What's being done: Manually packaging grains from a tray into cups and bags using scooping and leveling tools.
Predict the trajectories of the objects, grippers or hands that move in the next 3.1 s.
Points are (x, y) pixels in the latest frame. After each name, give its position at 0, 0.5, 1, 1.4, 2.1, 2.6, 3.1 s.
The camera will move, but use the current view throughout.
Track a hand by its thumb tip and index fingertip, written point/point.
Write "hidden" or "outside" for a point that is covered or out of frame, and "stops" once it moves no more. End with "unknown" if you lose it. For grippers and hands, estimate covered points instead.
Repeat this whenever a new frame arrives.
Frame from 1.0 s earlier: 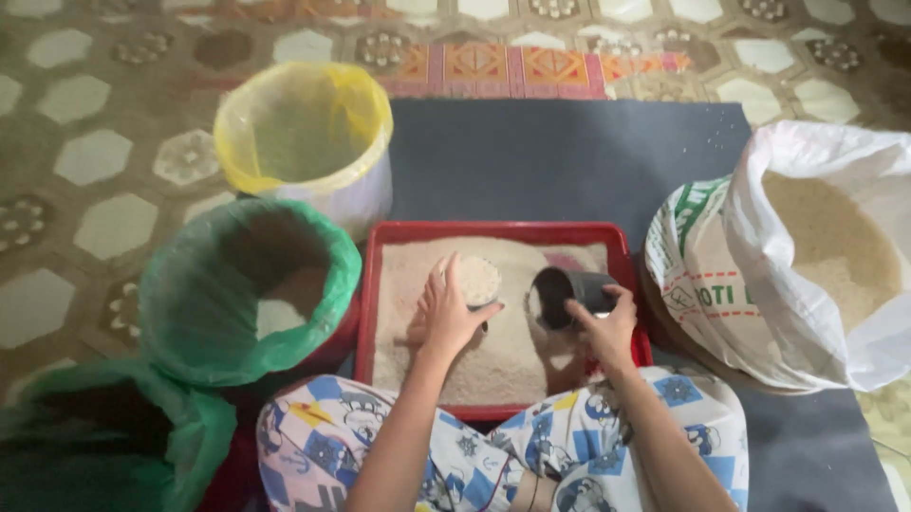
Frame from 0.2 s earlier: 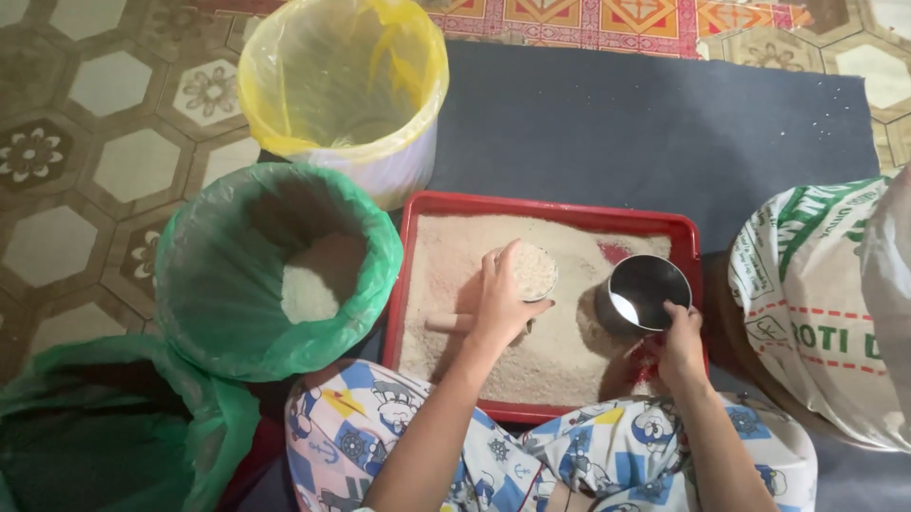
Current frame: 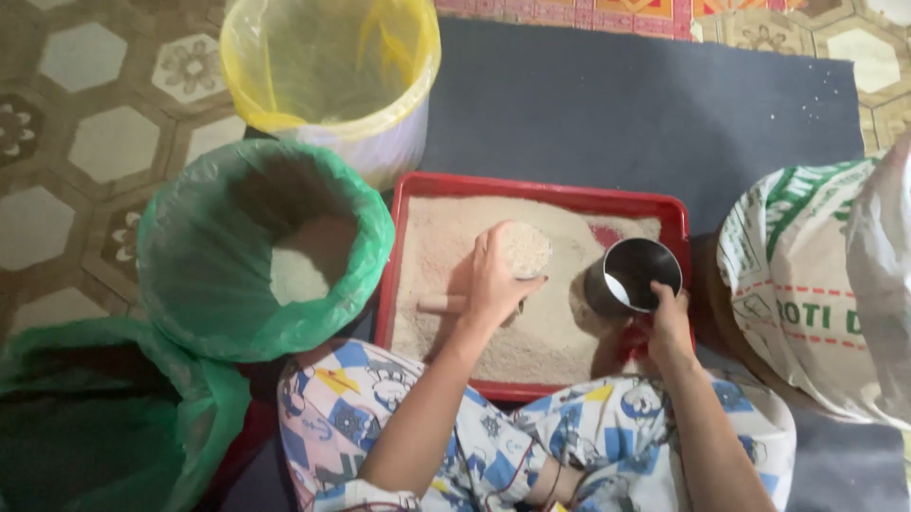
shiny steel cup of rice: (520, 256) (497, 251) (405, 247) (395, 247) (401, 243) (398, 256) (403, 259)
dark metal scooping cup: (633, 279) (642, 279) (643, 293) (646, 293) (647, 309) stops
left hand: (546, 281)/(513, 223) (539, 271)/(457, 205) (418, 263)/(349, 205) (389, 256)/(364, 240) (395, 252)/(350, 215) (395, 265)/(352, 223) (417, 256)/(371, 228)
right hand: (658, 278)/(668, 284) (669, 278)/(680, 284) (664, 297)/(688, 295) (668, 297)/(698, 298) (661, 326)/(697, 312) (632, 369)/(650, 316) outside

